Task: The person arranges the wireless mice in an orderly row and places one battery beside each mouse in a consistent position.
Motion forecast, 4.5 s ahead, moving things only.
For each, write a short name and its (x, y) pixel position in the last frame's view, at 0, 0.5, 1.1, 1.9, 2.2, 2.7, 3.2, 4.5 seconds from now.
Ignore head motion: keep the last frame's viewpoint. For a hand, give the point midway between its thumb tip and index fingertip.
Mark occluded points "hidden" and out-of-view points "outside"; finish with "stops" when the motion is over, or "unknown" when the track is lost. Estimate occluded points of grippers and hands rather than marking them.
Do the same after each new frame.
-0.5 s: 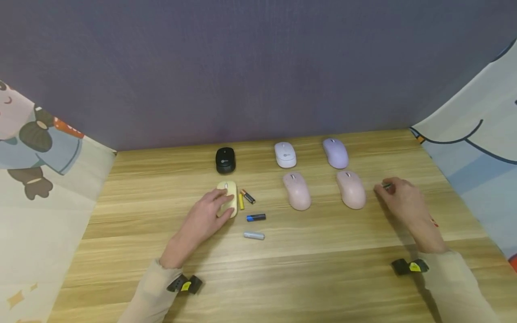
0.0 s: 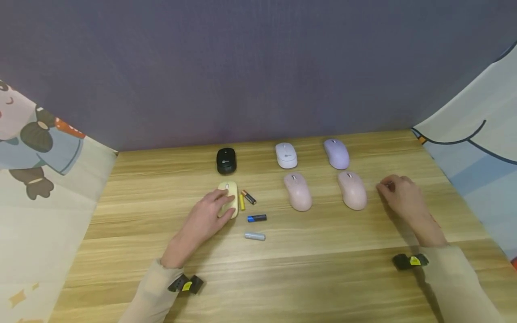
green battery: (386, 182) (382, 177) (364, 158) (353, 151) (353, 152) stops
right hand: (386, 186) (390, 176) (369, 157) (358, 152) (357, 152) (357, 153) (357, 153) (369, 160)

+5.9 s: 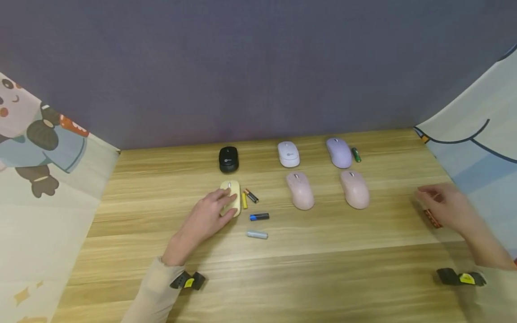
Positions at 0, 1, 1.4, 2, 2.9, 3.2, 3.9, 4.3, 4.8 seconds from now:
red battery: (432, 218) (429, 214) (426, 213) (413, 194) (373, 164) (359, 161) (334, 155) (322, 153) (312, 153)
right hand: (424, 192) (431, 213) (431, 213) (415, 194) (373, 165) (358, 162) (334, 156) (322, 153) (312, 152)

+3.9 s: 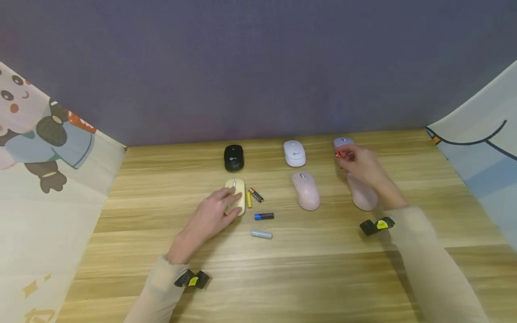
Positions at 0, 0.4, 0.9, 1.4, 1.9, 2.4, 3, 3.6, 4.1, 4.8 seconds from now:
red battery: (341, 155) (329, 153) (319, 153) (315, 152) stops
right hand: (341, 156) (329, 153) (319, 151) (315, 152) (315, 152) (315, 152) (315, 151) (325, 157) (339, 166) (352, 176)

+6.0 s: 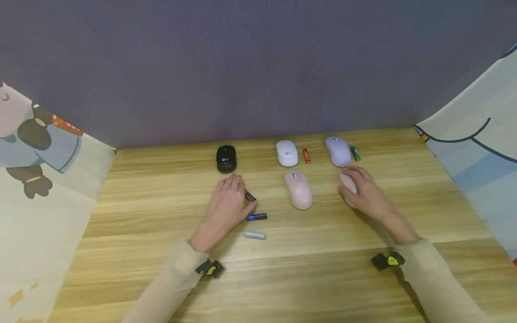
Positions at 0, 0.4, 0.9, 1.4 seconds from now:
black and copper battery: (250, 196) (251, 196) (251, 180) (243, 158)
left hand: (251, 195) (253, 194) (251, 182) (245, 162)

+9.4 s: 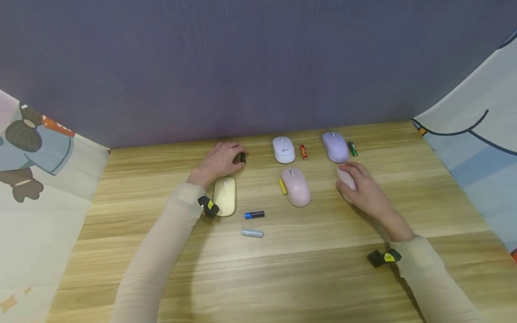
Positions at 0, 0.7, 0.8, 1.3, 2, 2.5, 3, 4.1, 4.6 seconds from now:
yellow battery: (283, 187) (283, 187) (283, 187) (283, 187) (283, 187) (284, 188) (283, 187) (256, 192) (246, 194)
left hand: (247, 157) (248, 158) (248, 158) (259, 162) (285, 187) (287, 188) (286, 186) (259, 196) (249, 199)

